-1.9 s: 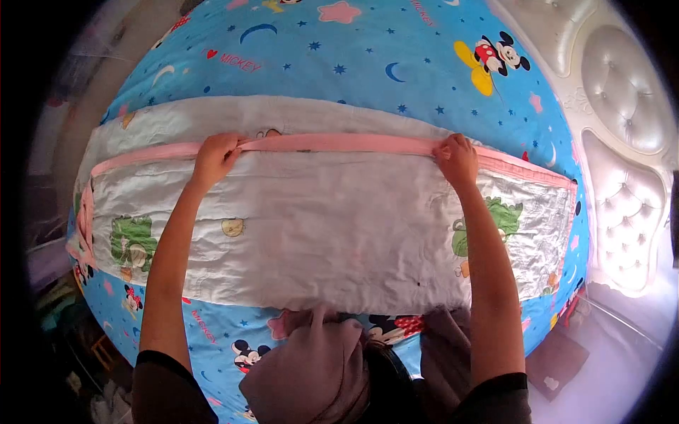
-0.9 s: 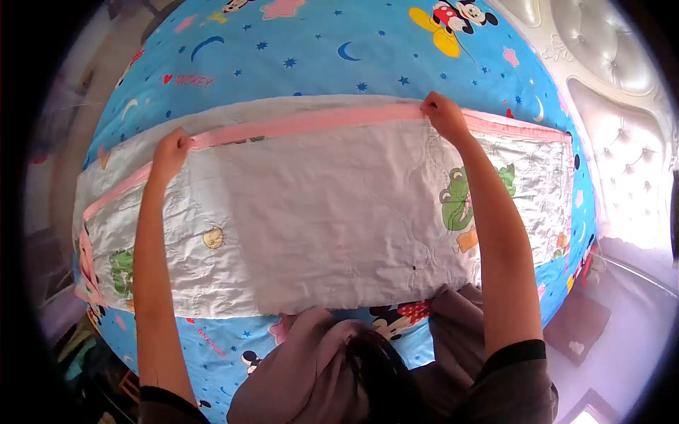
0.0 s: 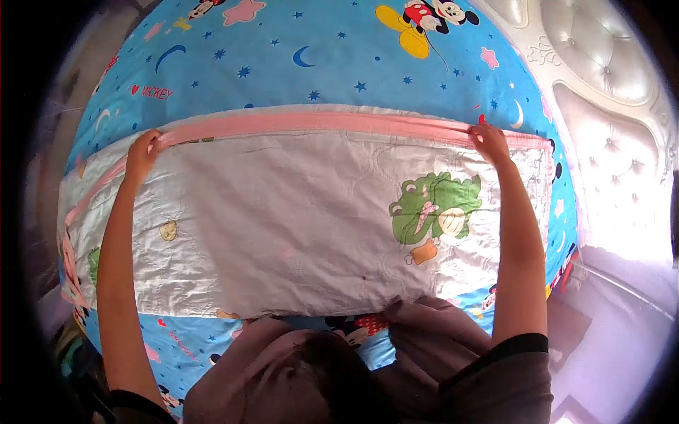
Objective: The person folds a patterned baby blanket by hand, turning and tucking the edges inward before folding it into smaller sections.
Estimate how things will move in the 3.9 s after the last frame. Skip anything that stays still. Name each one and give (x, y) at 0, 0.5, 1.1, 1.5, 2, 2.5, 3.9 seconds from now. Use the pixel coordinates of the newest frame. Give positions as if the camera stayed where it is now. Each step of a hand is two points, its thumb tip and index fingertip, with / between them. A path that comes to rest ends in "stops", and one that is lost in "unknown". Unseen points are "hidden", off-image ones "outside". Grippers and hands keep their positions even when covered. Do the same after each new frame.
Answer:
white crocodile-print baby blanket with pink trim: (297, 212) (314, 210) (317, 211) (283, 220) (243, 186) stops
left hand: (159, 138)/(157, 133) (156, 123)/(153, 123) (161, 126)/(160, 124) (183, 186)/(178, 161) (160, 366)/(159, 367) outside (101, 353)/(98, 345)
right hand: (470, 132)/(470, 130) (473, 125)/(475, 122) (473, 119)/(477, 119) (369, 179)/(360, 146) (334, 169)/(310, 147) (286, 239)/(260, 210) (152, 263)/(145, 243)

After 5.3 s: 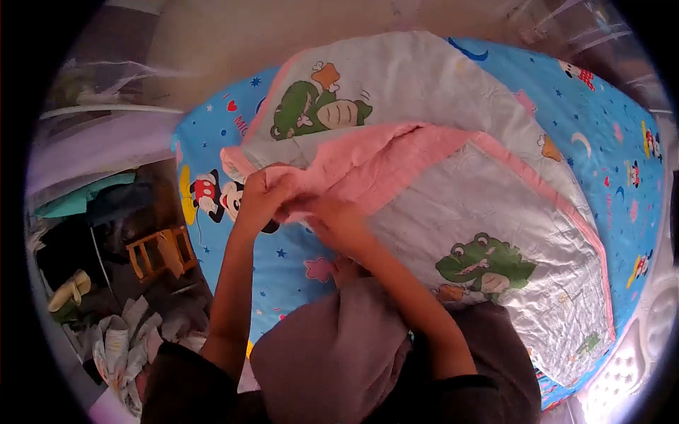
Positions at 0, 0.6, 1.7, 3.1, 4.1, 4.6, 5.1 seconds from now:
white crocodile-print baby blanket with pink trim: (467, 201) (438, 204) (434, 199) (336, 167) (379, 201) (352, 189) (350, 185)
left hand: (287, 164)/(299, 165) (291, 189)/(313, 173) (317, 207)/(320, 174) (168, 262)/(174, 248) (285, 79)/(287, 78) (282, 84)/(283, 77) (282, 84)/(282, 80)
right hand: (312, 215)/(306, 203) (307, 184)/(311, 173) (322, 175)/(323, 171) outside (316, 79)/(319, 74) (289, 78)/(295, 77) (287, 79)/(291, 75)

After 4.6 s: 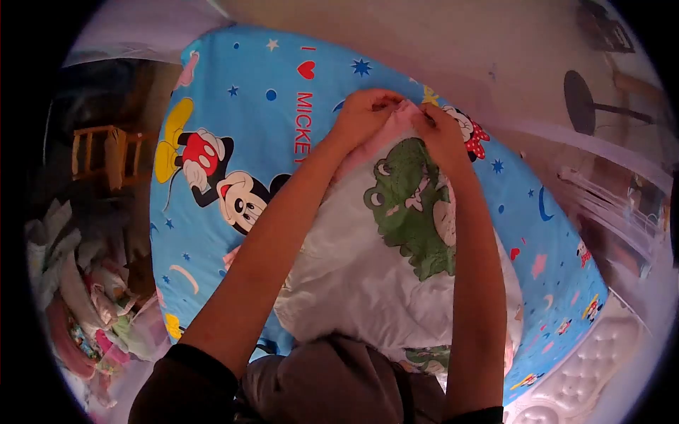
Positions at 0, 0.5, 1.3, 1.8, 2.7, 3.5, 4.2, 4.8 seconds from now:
white crocodile-print baby blanket with pink trim: (403, 291) (407, 293) (427, 355) (471, 415) outside (472, 408) outside outside
left hand: (395, 105)/(400, 95) (394, 104)/(396, 97) (316, 264)/(324, 216) (378, 329)/(433, 320) (209, 335)/(208, 337) (325, 318)/(333, 325) outside outside
right hand: (414, 114)/(416, 112) (412, 114)/(415, 108) (600, 227)/(607, 206) (566, 403)/(568, 406) (563, 415)/(573, 404) (594, 403)/(605, 382) (597, 403)/(605, 383) (597, 409)/(606, 389)

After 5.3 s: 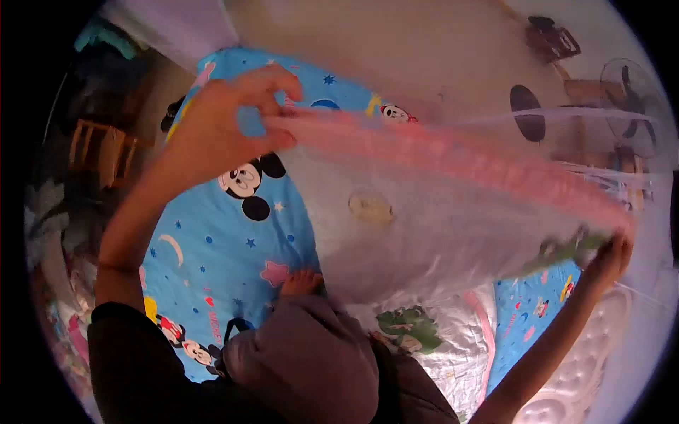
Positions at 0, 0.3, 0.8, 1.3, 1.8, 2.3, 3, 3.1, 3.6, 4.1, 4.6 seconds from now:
white crocodile-print baby blanket with pink trim: (430, 276) (425, 233) (407, 241) (395, 283) (411, 302) (438, 319) (448, 327) (448, 328) (441, 323) stops
left hand: (274, 137)/(285, 111) (228, 103)/(229, 93) (243, 127)/(240, 122) (256, 118)/(250, 111) (345, 124)/(366, 113) (467, 253)/(474, 243) (461, 257)/(468, 259) (466, 255)/(470, 254) (461, 249)/(461, 245) (455, 252)/(457, 249) (473, 245)/(471, 240)
right hand: (622, 231)/(621, 221) (533, 43)/(531, 40) (438, 162)/(451, 149) (429, 343)/(447, 326) (467, 351)/(477, 344) (489, 330)/(482, 327) (484, 344)/(487, 342) (486, 344)/(488, 340) (483, 339)/(482, 336) (479, 340)/(482, 338) (485, 334)/(484, 333)

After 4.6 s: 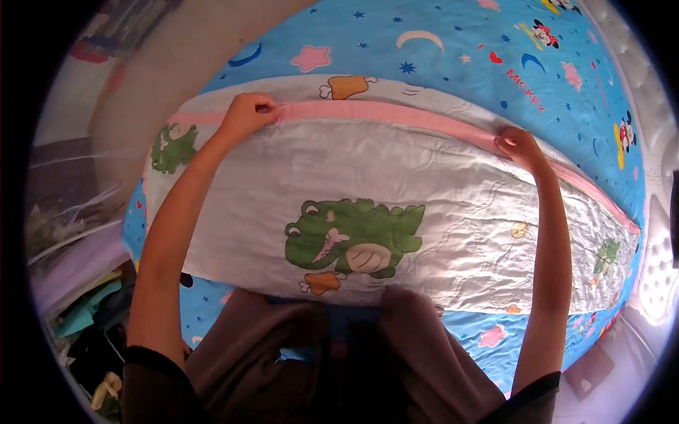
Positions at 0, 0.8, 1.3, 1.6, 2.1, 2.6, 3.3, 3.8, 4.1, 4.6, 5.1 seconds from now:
white crocodile-print baby blanket with pink trim: (393, 199) (391, 202) (390, 203) (391, 202) (391, 201) (390, 201) (388, 195) (389, 194) (373, 188) (373, 188) (357, 186)
left hand: (278, 108)/(274, 108) (279, 116)/(271, 112) (279, 115)/(283, 105) (277, 117)/(275, 110) (264, 114)/(260, 114) (261, 110)/(263, 106) (271, 81)/(269, 80) (267, 84)/(266, 79) (243, 128)/(229, 106) (170, 128)/(171, 115) (171, 136)/(177, 118)
right hand: (498, 139)/(500, 139) (501, 140)/(502, 136) (502, 142)/(499, 139) (503, 144)/(500, 140) (499, 148)/(506, 146) (503, 143)/(503, 142) (504, 117)/(506, 122) (503, 116)/(510, 114) (456, 157)/(466, 128) (442, 190)/(447, 155) (429, 203)/(438, 168)

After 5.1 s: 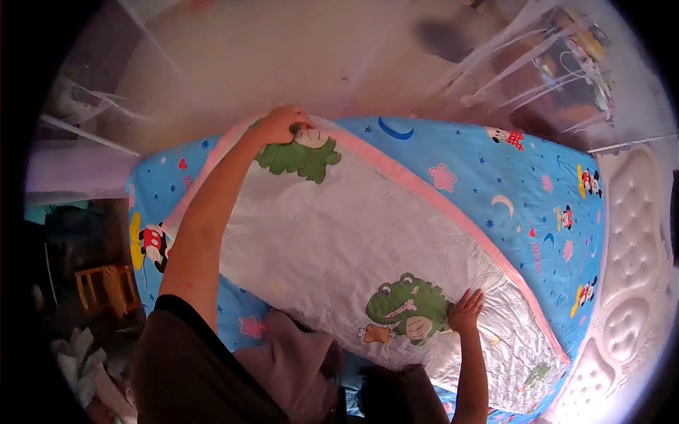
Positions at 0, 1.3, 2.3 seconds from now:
left hand: (290, 131)/(310, 122) (303, 138)/(315, 120) (197, 196)/(189, 186)
right hand: (453, 307)/(470, 287) (451, 302)/(473, 293) (406, 304)/(410, 288)

